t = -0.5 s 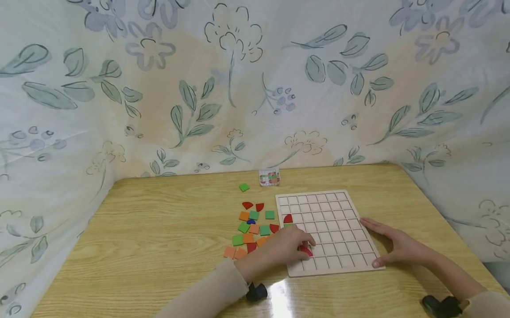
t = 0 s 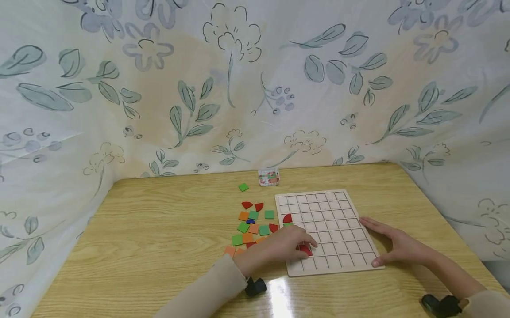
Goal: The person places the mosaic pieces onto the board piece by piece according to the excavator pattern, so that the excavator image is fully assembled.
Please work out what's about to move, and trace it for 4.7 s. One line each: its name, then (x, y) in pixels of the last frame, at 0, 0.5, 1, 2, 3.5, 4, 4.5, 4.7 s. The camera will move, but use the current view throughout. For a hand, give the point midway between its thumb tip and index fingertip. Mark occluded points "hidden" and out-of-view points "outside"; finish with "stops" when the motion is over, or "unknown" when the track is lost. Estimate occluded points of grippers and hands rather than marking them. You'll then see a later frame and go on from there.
bright green square tile: (243, 187) (243, 187) (243, 187) (243, 187) (243, 188) (243, 187) (246, 186) (256, 189)
left hand: (315, 254) (316, 252) (318, 249) (314, 252) (246, 191) (249, 186) (252, 185) (262, 188)

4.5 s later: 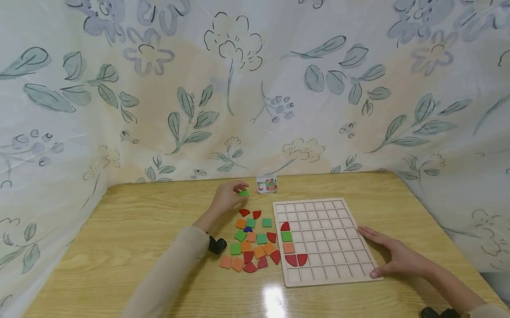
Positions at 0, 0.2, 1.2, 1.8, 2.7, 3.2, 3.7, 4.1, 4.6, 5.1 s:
bright green square tile: (244, 193) (255, 196) (295, 222) stops
left hand: (250, 193) (261, 195) (302, 223) (304, 227) (276, 221) (259, 231) (260, 236) (259, 235) (258, 236) (260, 231)

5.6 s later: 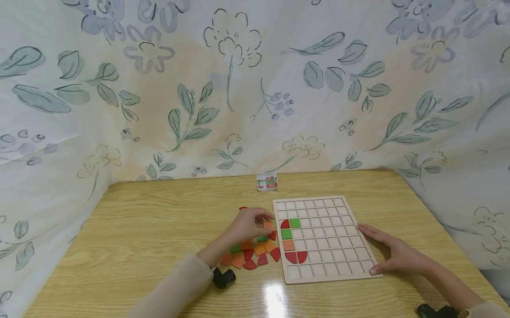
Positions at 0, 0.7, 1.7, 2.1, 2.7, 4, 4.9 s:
salmon orange square tile: (269, 225) (300, 218) (305, 221) stops
left hand: (275, 228) (307, 219) (311, 222) (313, 221) (294, 219) (258, 222) (258, 220)

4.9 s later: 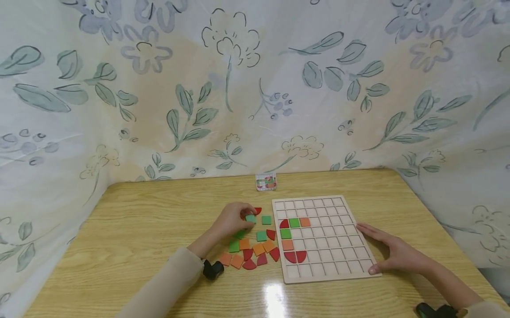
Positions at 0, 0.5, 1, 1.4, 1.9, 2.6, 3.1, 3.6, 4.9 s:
teal green square tile: (251, 218) (254, 211) (273, 215) (296, 216) (307, 217) (313, 219) (315, 220) stops
left hand: (258, 220) (259, 212) (280, 217) (303, 217) (315, 218) (320, 221) (320, 222) (319, 220) (273, 205)

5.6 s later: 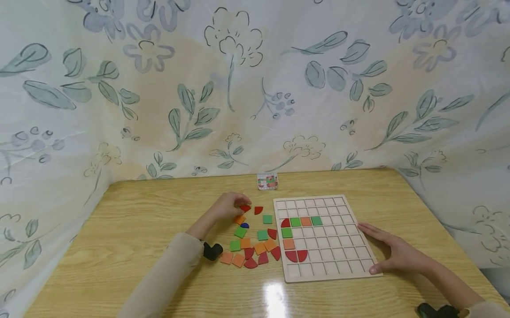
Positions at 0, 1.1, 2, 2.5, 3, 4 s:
red quarter-circle tile: (245, 208) (245, 205) (278, 206) (304, 208) (312, 209) (315, 211)
left hand: (248, 209) (251, 206) (284, 208) (311, 211) (318, 212) (320, 210)

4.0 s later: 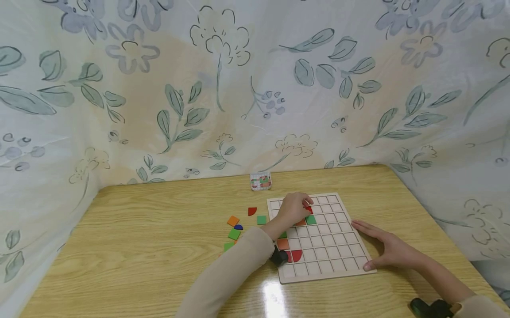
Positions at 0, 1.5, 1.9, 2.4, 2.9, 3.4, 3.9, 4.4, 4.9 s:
salmon orange square tile: (221, 261) (221, 261) (221, 261) (220, 265) (219, 262) (226, 252) (265, 230) (300, 213) (317, 207)
left hand: (313, 209) (237, 254) (227, 267) (225, 266) (224, 264) (231, 256) (270, 233) (306, 214) (323, 209)

